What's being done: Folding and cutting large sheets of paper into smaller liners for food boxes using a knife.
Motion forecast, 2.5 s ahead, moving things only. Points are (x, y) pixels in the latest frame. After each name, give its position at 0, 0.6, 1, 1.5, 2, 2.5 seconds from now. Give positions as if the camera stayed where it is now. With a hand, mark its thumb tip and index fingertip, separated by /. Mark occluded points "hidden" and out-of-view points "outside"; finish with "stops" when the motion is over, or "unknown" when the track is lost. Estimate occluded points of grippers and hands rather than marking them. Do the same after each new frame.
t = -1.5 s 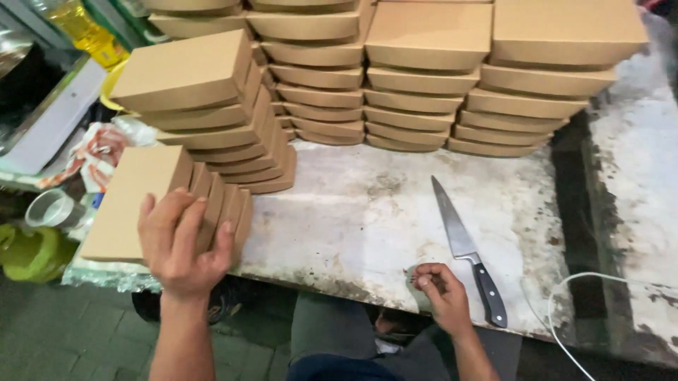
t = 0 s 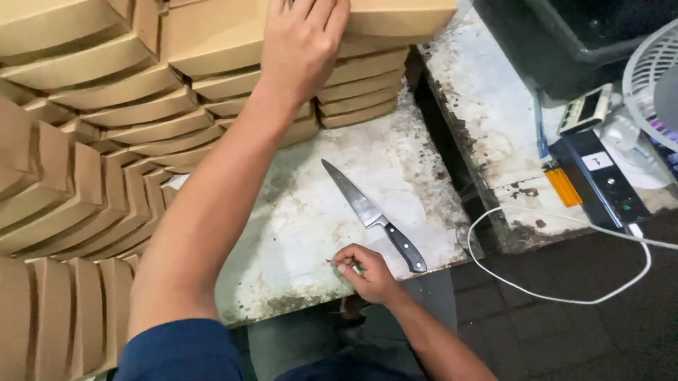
brown cardboard food box with hinged lid: (387, 17) (344, 247) (334, 272) (313, 263) (281, 241) (281, 241)
left hand: (343, 16)/(344, 14) (321, 295)/(314, 278) (257, 257)/(269, 249) (235, 241)/(251, 240) (204, 268)/(199, 247) outside
right hand: (340, 264)/(335, 261) (355, 276)/(364, 235) (378, 301)/(360, 278) (366, 300)/(352, 283) (357, 321)/(351, 310) (339, 333)/(332, 324)

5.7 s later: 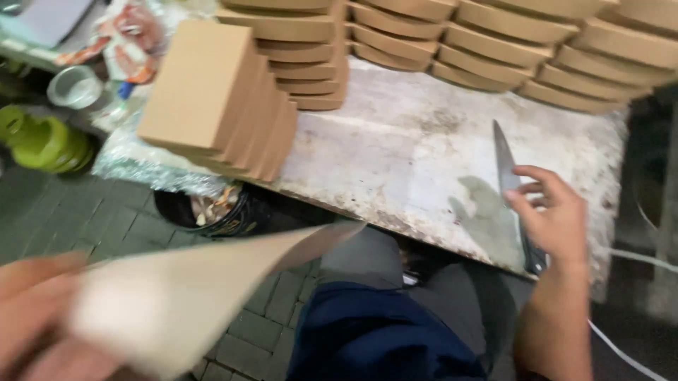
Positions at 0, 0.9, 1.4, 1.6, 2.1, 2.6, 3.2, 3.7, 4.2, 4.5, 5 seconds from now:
large brown paper sheet: hidden (445, 165) (445, 185) (420, 211) (401, 200) (399, 199) (400, 193) stops
right hand: (510, 193)/(519, 172) (485, 246)/(528, 217) (493, 263)/(485, 250) (507, 256)/(494, 251) (482, 229)/(494, 213) (460, 224)/(469, 218) (451, 217)/(466, 202) (445, 216)/(463, 200) stops

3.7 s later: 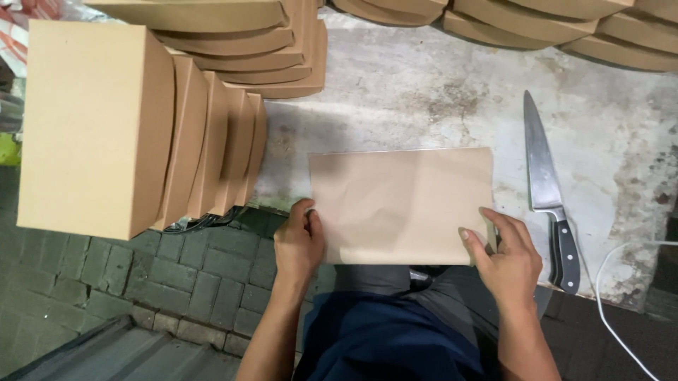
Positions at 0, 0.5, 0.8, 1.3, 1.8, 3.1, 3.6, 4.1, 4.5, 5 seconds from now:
large brown paper sheet: (403, 207) (399, 206) (400, 206) (399, 205) (401, 206) (405, 202) (429, 166) (460, 141) stops
left hand: (311, 215)/(312, 205) (312, 216)/(313, 206) (315, 212)/(308, 202) (433, 236)/(426, 177) (437, 236)/(425, 175) (443, 260)/(465, 213) (464, 232)/(463, 230) (451, 220)/(457, 211) (443, 212)/(447, 201) (364, 139)/(366, 124)
right hand: (461, 232)/(484, 211) (462, 231)/(483, 209) (462, 232)/(483, 209) (460, 233)/(483, 207) (472, 234)/(498, 207) (468, 271)/(476, 249) (493, 238)/(493, 233) (471, 238)/(472, 228) stops

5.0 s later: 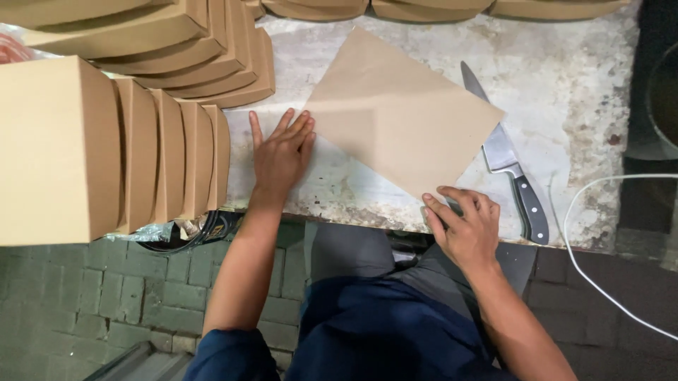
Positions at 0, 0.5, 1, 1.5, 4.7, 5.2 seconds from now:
large brown paper sheet: (400, 116) (392, 122) (382, 147) (368, 164) (350, 150) (350, 150)
left hand: (315, 134)/(316, 120) (310, 141)/(303, 125) (336, 225)/(322, 217) (320, 247)/(342, 216) (382, 237)/(367, 188) (380, 235)/(367, 188)
right hand: (427, 208)/(425, 201) (433, 217)/(429, 204) (497, 218)/(532, 187) (507, 237)/(537, 204) unknown

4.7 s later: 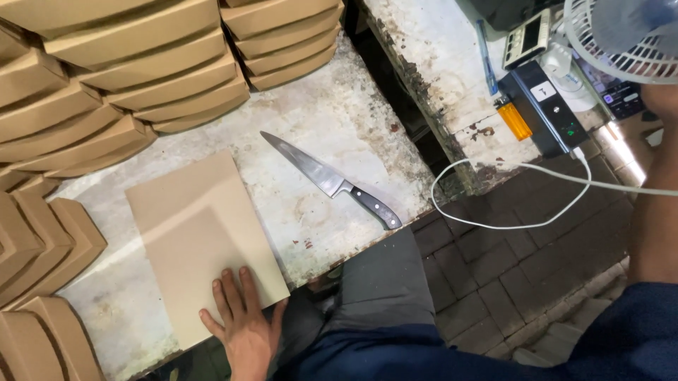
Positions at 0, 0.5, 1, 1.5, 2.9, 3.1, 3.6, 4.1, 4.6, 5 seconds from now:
large brown paper sheet: (207, 249) (207, 249) (214, 248) (228, 242) (229, 235) (235, 231) (235, 225) (232, 224) (249, 241) (261, 248)
chef's knife with black handle: (333, 183) (333, 183) (333, 183) (336, 186) (403, 306) (387, 302) (328, 275) (350, 275) (368, 291) (352, 278)
left hand: (285, 301)/(242, 271) (283, 301)/(241, 271) (289, 300)/(264, 276) (299, 296)/(270, 267) (327, 273)/(299, 230) (325, 271)/(301, 228) (312, 238)/(287, 205) (309, 238)/(285, 205) (328, 261)/(302, 226) (306, 228)/(286, 197)

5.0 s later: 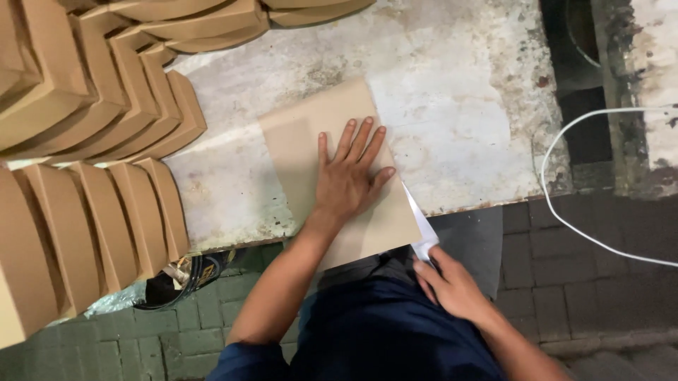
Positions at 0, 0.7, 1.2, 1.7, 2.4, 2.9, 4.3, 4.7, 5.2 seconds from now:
large brown paper sheet: (341, 175) (339, 172) (350, 203) (348, 194) (345, 198) (341, 191) (342, 209) stops
chef's knife with black handle: (424, 235) (426, 223) (427, 242) (419, 216) (413, 210) (417, 208) (472, 199) (470, 157) (469, 115)
left hand: (393, 168)/(382, 128) (393, 172)/(381, 128) (392, 167)/(379, 123) (392, 162)/(377, 119) (391, 162)/(384, 120) (390, 162)/(382, 118) (395, 182)/(389, 133) (319, 201)/(310, 183) (294, 254)/(286, 244)
right hand: (416, 261)/(418, 269) (419, 255)/(416, 259) (420, 270)/(427, 283) (410, 247)/(411, 258) (404, 239)/(404, 249) (406, 238)/(413, 251) (455, 233)/(452, 230) (483, 199)/(487, 164) (498, 153)/(487, 125)

